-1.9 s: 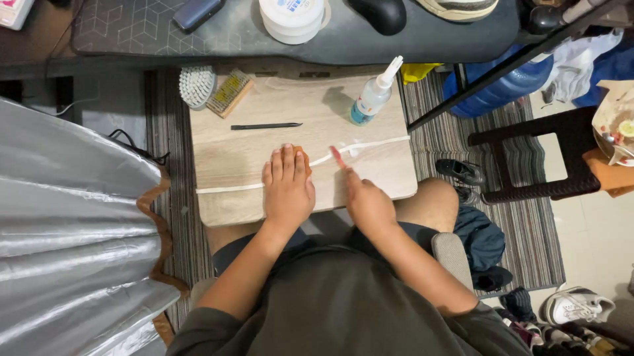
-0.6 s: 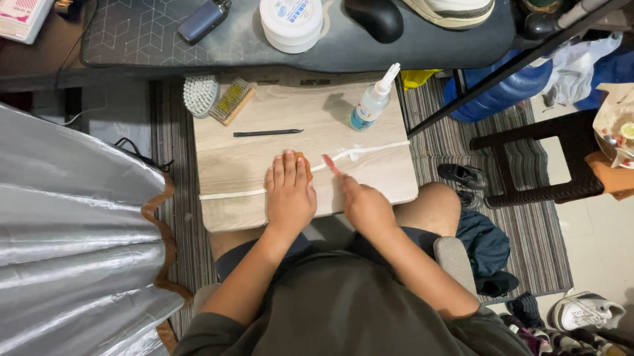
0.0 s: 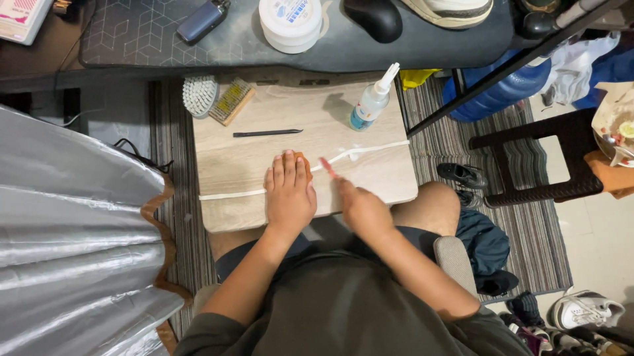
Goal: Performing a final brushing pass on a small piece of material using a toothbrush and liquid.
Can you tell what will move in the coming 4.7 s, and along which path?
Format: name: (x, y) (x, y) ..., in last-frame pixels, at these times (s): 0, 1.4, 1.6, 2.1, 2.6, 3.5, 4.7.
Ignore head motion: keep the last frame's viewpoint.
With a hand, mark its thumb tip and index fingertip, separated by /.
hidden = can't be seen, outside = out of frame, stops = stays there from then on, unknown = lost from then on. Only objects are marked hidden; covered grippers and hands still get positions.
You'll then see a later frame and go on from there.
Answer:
red toothbrush: (331, 171) (340, 166) (341, 164) (345, 163) (340, 164) (327, 178) (317, 178)
left hand: (310, 185)/(301, 160) (309, 184)/(301, 160) (310, 184)/(301, 160) (310, 185)/(301, 159) (309, 185)/(301, 159) (308, 188)/(313, 160) (297, 184)/(292, 159)
right hand: (342, 196)/(342, 182) (351, 190)/(350, 176) (352, 190)/(348, 171) (355, 187)/(354, 172) (349, 186)/(350, 175) (339, 202)/(336, 184) (334, 205)/(329, 187)

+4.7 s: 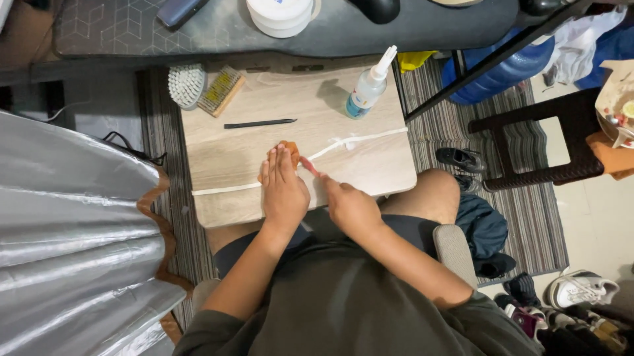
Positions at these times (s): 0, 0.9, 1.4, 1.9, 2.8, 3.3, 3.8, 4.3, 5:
red toothbrush: (313, 170) (348, 153) (362, 152) (386, 142) (364, 140) stops
orange cloth: (285, 158) (286, 158) (288, 159) (285, 152) (305, 145) (309, 137) (316, 150) stops
white shoelace: (311, 158) (311, 158) (311, 158) (311, 158) (281, 171) (314, 161) (292, 165) stops
left hand: (293, 176)/(287, 151) (294, 176)/(288, 152) (302, 177)/(292, 153) (289, 173)/(290, 151) (316, 172)/(325, 149) (304, 148)/(307, 129) (325, 173)/(333, 152) (329, 167)/(333, 149) (328, 166)/(333, 145)
right hand: (331, 197)/(326, 179) (359, 177)/(359, 162) (369, 170)/(368, 159) (385, 162)/(382, 157) (376, 149)/(369, 140) stops

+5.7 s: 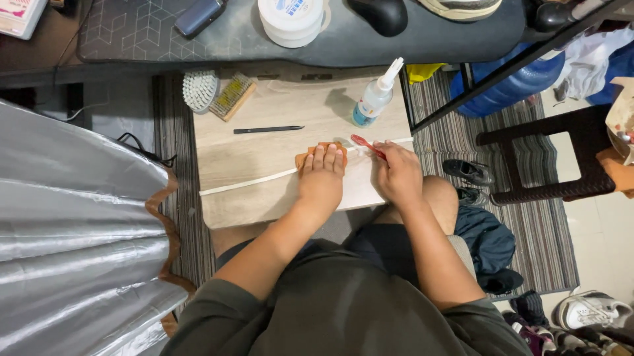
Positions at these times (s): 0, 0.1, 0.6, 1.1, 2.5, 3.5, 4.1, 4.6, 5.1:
orange cloth: (321, 156) (321, 155) (282, 144) (303, 198) (313, 187) (336, 158) (332, 162) (317, 165) (297, 173)
white shoelace: (294, 171) (294, 170) (307, 166) (307, 166) (308, 166) (286, 174) (279, 176) (337, 156) (317, 165)
left hand: (336, 177)/(338, 155) (333, 176)/(338, 154) (274, 145)/(268, 129) (301, 201)/(302, 180) (307, 191)/(310, 175) (333, 156)/(340, 151) (328, 159)/(333, 156) (315, 164)/(322, 161) (296, 173)/(303, 168)

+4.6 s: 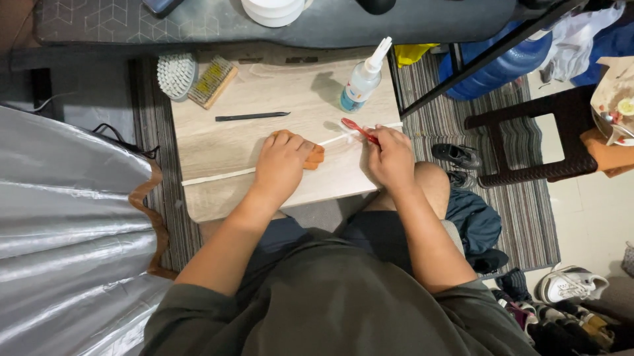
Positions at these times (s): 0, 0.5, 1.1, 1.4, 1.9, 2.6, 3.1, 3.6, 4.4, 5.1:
orange cloth: (305, 153) (285, 162) (296, 146) (325, 145) (317, 152) (295, 160) (312, 191) (310, 185) (335, 143) (319, 151)
white shoelace: (325, 142) (305, 153) (315, 147) (278, 160) (265, 164) (312, 149) (293, 155) (294, 154) (276, 160) (269, 161)
left hand: (303, 152)/(310, 148) (283, 161)/(290, 156) (287, 160)/(295, 138) (327, 148)/(335, 138) (321, 150)/(324, 149) (297, 161)/(298, 164) (304, 198)/(315, 184) (309, 190)/(311, 168) (333, 145)/(341, 134) (320, 153)/(329, 150)

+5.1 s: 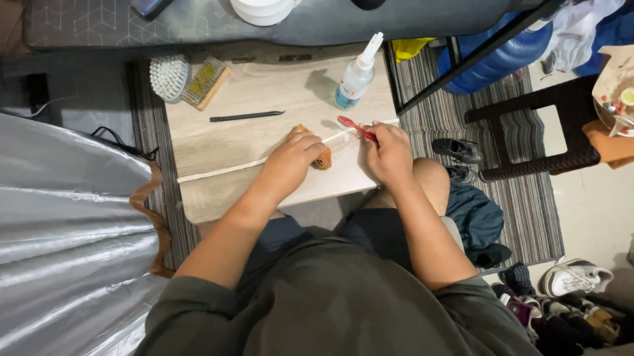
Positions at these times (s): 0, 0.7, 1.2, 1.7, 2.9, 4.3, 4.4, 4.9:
orange cloth: (314, 149) (292, 151) (321, 147) (314, 147) (300, 157) (296, 158) (293, 155) (283, 138)
white shoelace: (265, 160) (310, 145) (281, 152) (281, 151) (313, 143) stops
left hand: (315, 152)/(324, 148) (286, 151)/(296, 144) (326, 149)/(335, 145) (324, 154)/(329, 152) (299, 170)/(311, 158) (289, 167)/(308, 159) (282, 163)/(303, 150) (287, 141)/(279, 128)

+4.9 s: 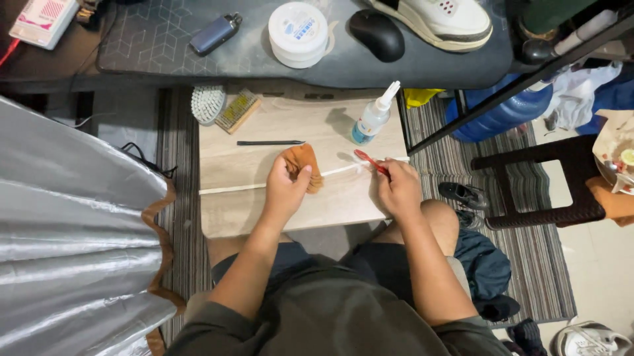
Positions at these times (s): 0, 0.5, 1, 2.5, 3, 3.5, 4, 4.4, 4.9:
orange cloth: (302, 167) (312, 175) (315, 175) (340, 166) (337, 168) (321, 174) (296, 179) (295, 176) (342, 172)
white shoelace: (324, 174) (329, 173) (331, 172) (300, 180) (299, 180) (329, 173) (310, 177) (311, 177) (301, 178)
left hand: (305, 170)/(299, 158) (315, 176)/(304, 149) (317, 177)/(303, 147) (341, 167)/(327, 146) (337, 170)/(325, 149) (320, 172)/(305, 153) (295, 176)/(279, 159) (294, 171)/(274, 150) (342, 171)/(328, 146)

